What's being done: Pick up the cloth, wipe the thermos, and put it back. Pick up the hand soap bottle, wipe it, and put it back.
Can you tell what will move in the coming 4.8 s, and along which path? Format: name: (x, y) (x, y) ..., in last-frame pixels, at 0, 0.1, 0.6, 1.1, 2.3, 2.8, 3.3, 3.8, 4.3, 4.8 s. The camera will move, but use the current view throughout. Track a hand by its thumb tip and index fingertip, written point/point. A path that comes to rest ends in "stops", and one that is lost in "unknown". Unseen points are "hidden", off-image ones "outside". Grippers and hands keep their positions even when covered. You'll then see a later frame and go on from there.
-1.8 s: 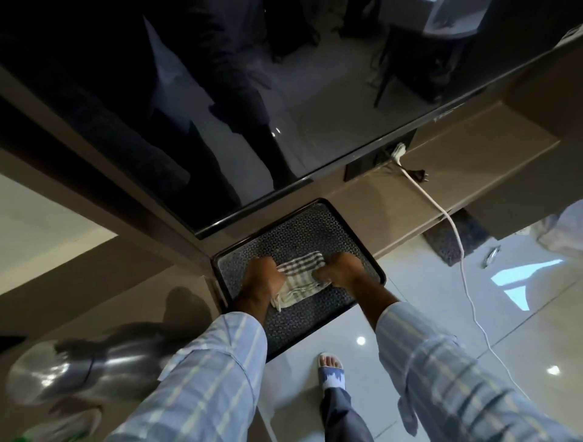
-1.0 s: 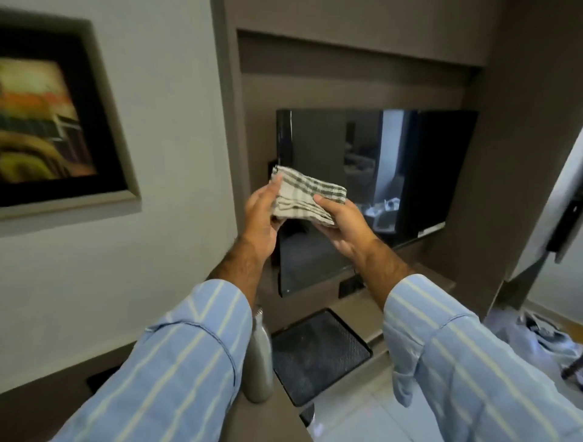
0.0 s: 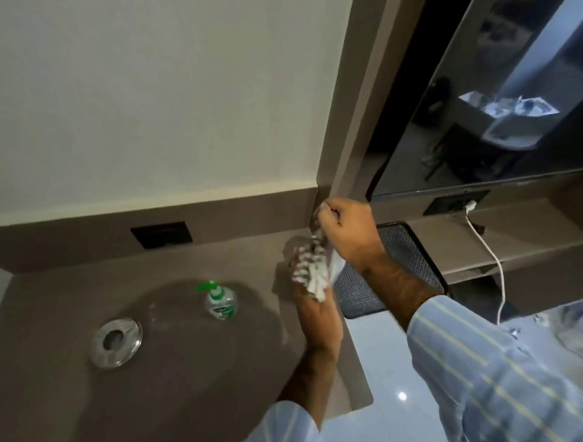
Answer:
checked cloth: (312, 269) (291, 261) (320, 266) (309, 283) (195, 242) (221, 298) (205, 307) (184, 274) (240, 283) (249, 402)
hand soap bottle with green pump: (220, 302) (220, 302) (220, 302) (220, 302) (220, 302) (226, 294) (233, 285) (247, 246) (250, 241) (245, 263)
left hand: (315, 272)/(303, 256) (308, 264)/(297, 249) (324, 272)/(309, 263) (320, 286)/(299, 266) (197, 263)/(193, 247) (211, 310)/(214, 277) (207, 309)/(208, 300) (191, 283)/(190, 282) (249, 296)/(248, 280) (254, 435)/(261, 405)
right hand: (324, 205)/(323, 220) (324, 205)/(321, 219) (327, 203)/(322, 216) (326, 203)/(324, 218) (300, 214)/(307, 192) (216, 319)/(220, 296) (221, 301)/(229, 284) (238, 254)/(246, 238) (243, 245)/(260, 230) (239, 270)/(253, 250)

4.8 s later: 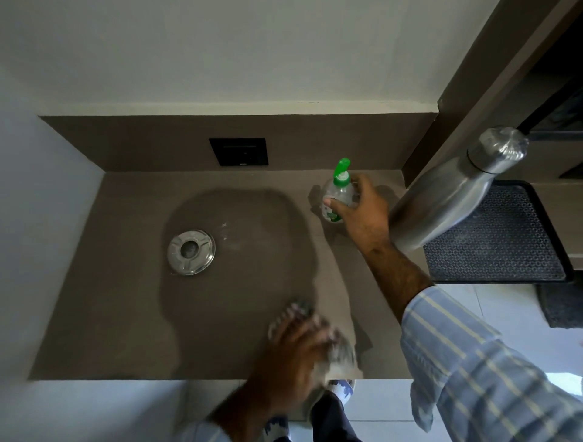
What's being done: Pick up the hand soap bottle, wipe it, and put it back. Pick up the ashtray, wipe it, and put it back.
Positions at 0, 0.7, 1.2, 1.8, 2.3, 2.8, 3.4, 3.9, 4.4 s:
checked cloth: (314, 339) (276, 250) (261, 253) (169, 222) (195, 234) (179, 224) (127, 284) (193, 235) (182, 346)
hand soap bottle with green pump: (338, 195) (310, 234) stops
round steel ashtray: (191, 252) (191, 252) (191, 252) (191, 252) hidden hidden (213, 163) (195, 186) (197, 249)
left hand: (318, 372)/(327, 346) (262, 235)/(275, 232) (244, 240)/(252, 235) (170, 226)/(168, 221) (198, 239)/(207, 229) (186, 230)/(193, 217) (157, 272)/(135, 267) (214, 252)/(212, 238) (171, 354)/(170, 342)
right hand: (324, 203)/(341, 183) (299, 252)/(309, 221) (299, 265)/(320, 239) (218, 252)/(208, 258) (212, 243)/(186, 247) (198, 236)/(183, 238) (243, 150)/(219, 153) (217, 168)/(198, 176) (211, 239)/(209, 245)

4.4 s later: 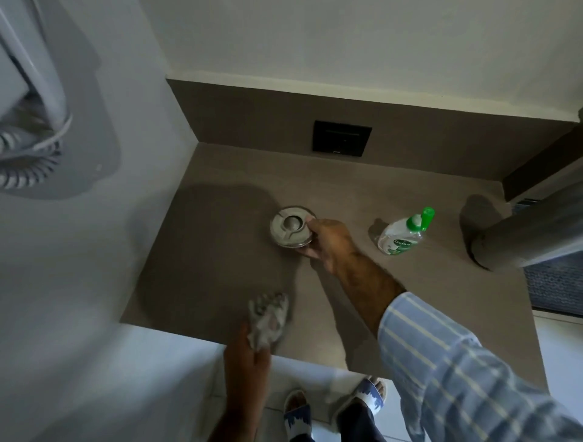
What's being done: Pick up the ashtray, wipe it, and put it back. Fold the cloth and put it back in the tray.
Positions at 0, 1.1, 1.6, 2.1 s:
checked cloth: (268, 319) outside outside outside
round steel ashtray: (293, 227) (354, 306) hidden hidden
left hand: (259, 325)/(255, 313) outside outside (578, 264)/(563, 270)
right hand: (304, 220)/(303, 226) outside outside outside

